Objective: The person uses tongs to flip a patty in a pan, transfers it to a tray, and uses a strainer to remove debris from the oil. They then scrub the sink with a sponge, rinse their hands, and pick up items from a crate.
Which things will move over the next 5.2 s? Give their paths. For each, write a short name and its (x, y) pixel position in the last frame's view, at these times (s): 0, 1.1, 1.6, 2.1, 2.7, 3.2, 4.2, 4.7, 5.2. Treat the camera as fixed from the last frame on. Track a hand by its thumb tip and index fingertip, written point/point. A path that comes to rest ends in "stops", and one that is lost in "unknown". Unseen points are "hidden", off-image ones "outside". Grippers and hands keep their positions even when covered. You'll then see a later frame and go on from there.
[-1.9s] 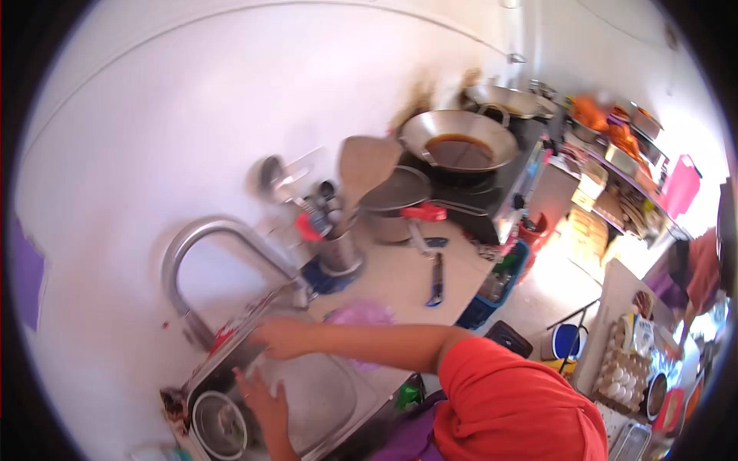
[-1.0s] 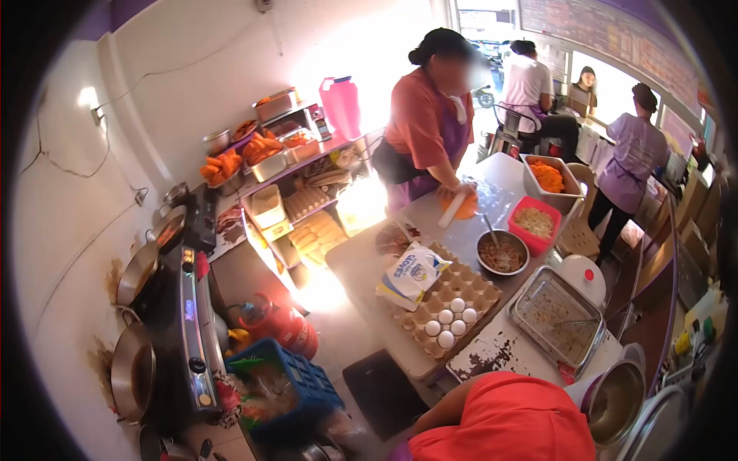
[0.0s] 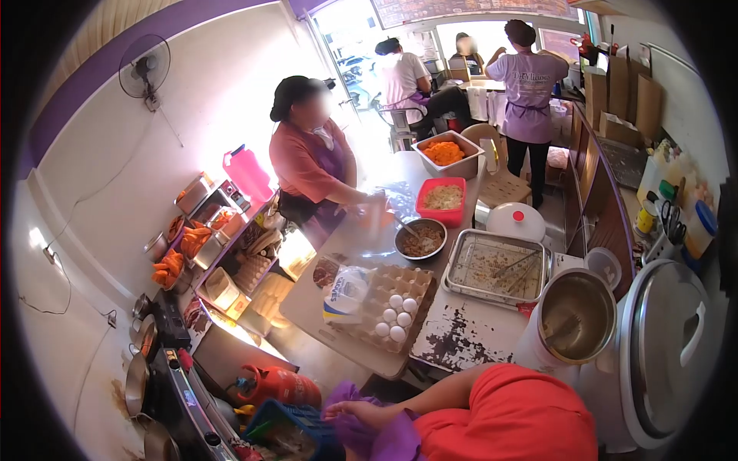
left hand: (375, 414)/(361, 401) (408, 421)/(396, 404) (411, 421)/(406, 413) (417, 460)/(409, 457) (445, 460)/(433, 459) (434, 448)/(430, 442) (427, 451)/(425, 449) outside/(390, 458) outside
right hand: (336, 406)/(325, 410) (390, 415)/(389, 414) (416, 410)/(416, 407) (407, 356)/(401, 352) (444, 435)/(441, 427) (443, 435)/(444, 432) (425, 436)/(423, 435) (416, 404)/(414, 401) (427, 400)/(421, 395)

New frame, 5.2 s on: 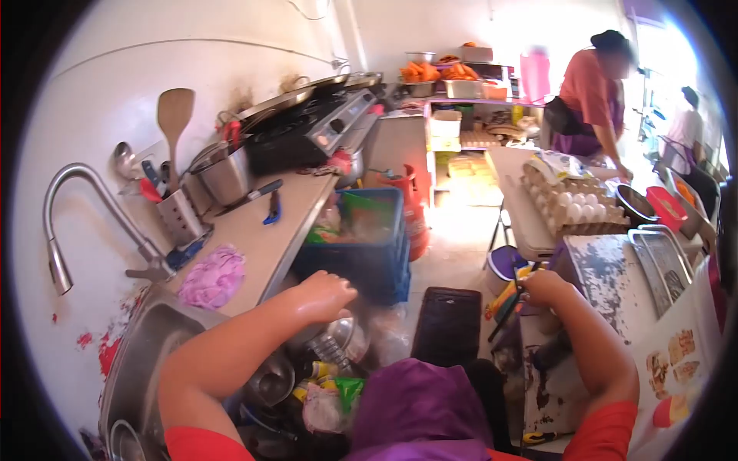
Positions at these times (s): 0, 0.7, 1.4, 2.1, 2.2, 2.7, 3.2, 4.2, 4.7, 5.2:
left hand: (344, 318)/(342, 300) (363, 332)/(365, 307) (361, 331)/(366, 309) (348, 329)/(347, 318) (345, 330)/(345, 320) (347, 319)/(346, 314) (366, 388)/(361, 376) (363, 404)/(363, 397) (323, 439)/(310, 435) (302, 444)/(303, 442)
right hand: (522, 300)/(523, 292) (528, 304)/(529, 300) (530, 300)/(529, 291) (524, 303)/(517, 291) (523, 304)/(516, 293) (524, 302)/(519, 292) (476, 337)/(470, 328) (365, 355)/(363, 360) (358, 397)/(367, 383) (367, 395)/(362, 387)

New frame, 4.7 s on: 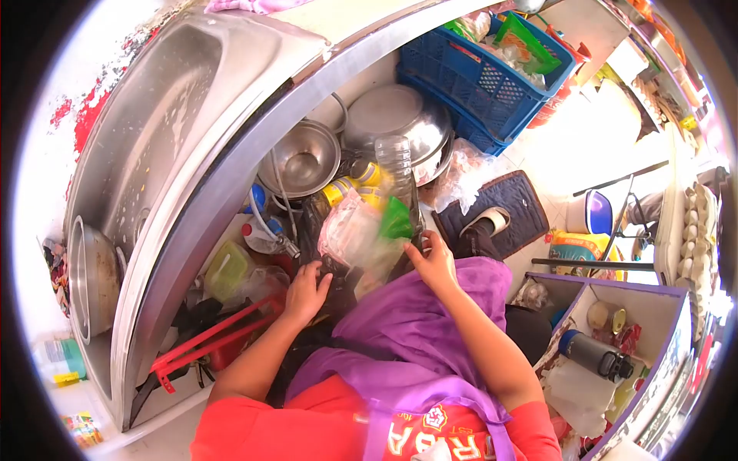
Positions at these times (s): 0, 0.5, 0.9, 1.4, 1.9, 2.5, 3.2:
black trash bag filled with rubbish: (355, 239) (357, 237) (356, 235) (369, 232) (406, 237) stops
left hand: (331, 277)/(318, 262) (300, 267)/(304, 264) (303, 260)/(295, 261) (322, 257)/(317, 252) (458, 297)/(467, 274) (502, 273)/(500, 261) (558, 164)/(570, 135)
right hand: (407, 248)/(426, 234) (418, 253)/(418, 236) (409, 261)/(406, 235) (412, 269)/(404, 255) (524, 245)/(526, 231) (573, 285)/(573, 284) (634, 309)/(634, 300)

